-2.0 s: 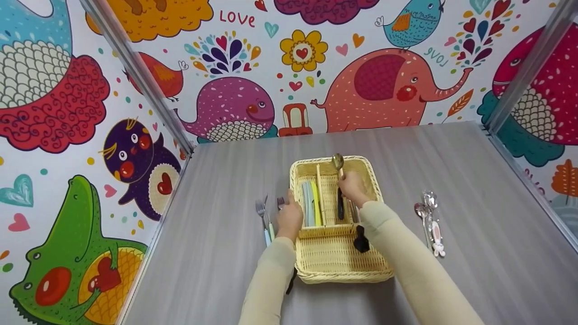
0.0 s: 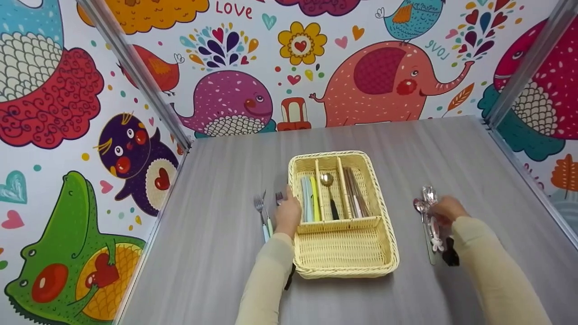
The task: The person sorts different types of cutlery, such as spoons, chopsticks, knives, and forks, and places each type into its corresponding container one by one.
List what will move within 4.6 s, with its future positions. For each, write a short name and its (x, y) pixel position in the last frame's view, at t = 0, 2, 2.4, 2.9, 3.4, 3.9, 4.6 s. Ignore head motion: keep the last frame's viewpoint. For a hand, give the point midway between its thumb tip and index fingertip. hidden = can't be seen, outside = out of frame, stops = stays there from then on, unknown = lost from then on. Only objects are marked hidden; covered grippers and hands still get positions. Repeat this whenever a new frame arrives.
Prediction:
spoon with white bunny handle: hidden (331, 185) (327, 192) (326, 197) stops

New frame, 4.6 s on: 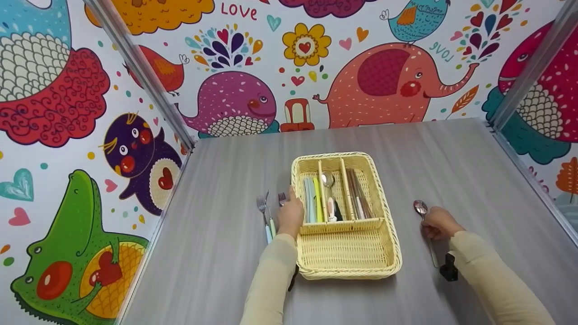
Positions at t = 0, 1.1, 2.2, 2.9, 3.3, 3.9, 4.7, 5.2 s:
spoon with thin pale handle: (428, 232) (351, 189) (336, 190) (333, 195) stops
fork with blue handle: (266, 222) (266, 222) (266, 222) (266, 222) (266, 222) (265, 224) (265, 227) (290, 205)
left hand: (294, 195) (293, 195) (293, 195) (293, 194) (294, 194) (274, 206) (266, 230) (301, 200)
right hand: (424, 231) (346, 185) (330, 197) (342, 193) (377, 190) stops

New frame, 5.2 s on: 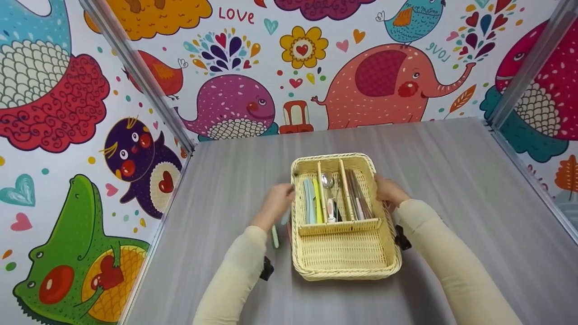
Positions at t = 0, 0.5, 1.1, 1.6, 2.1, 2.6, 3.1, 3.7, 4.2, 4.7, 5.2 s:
fork with blue handle: (290, 207) (347, 246) (347, 260) (345, 262) stops
fork with green handle: (274, 228) (274, 228) (274, 228) (274, 228) (274, 228) (271, 221) (270, 217) (335, 217) (341, 245) (341, 250) (344, 250)
left hand: (300, 201) (342, 255) (344, 267) (346, 266) (291, 202) (273, 232) (272, 227) (323, 225) (326, 253) (327, 256) (300, 193)

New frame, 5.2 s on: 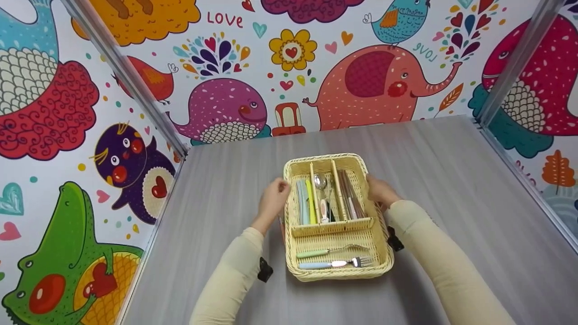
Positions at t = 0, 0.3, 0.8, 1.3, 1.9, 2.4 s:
fork with pink handle: (282, 225) (282, 225) (280, 221) (299, 184) (342, 245) hidden
left hand: (292, 194) (277, 218) (280, 228) (301, 195) (334, 253) unknown

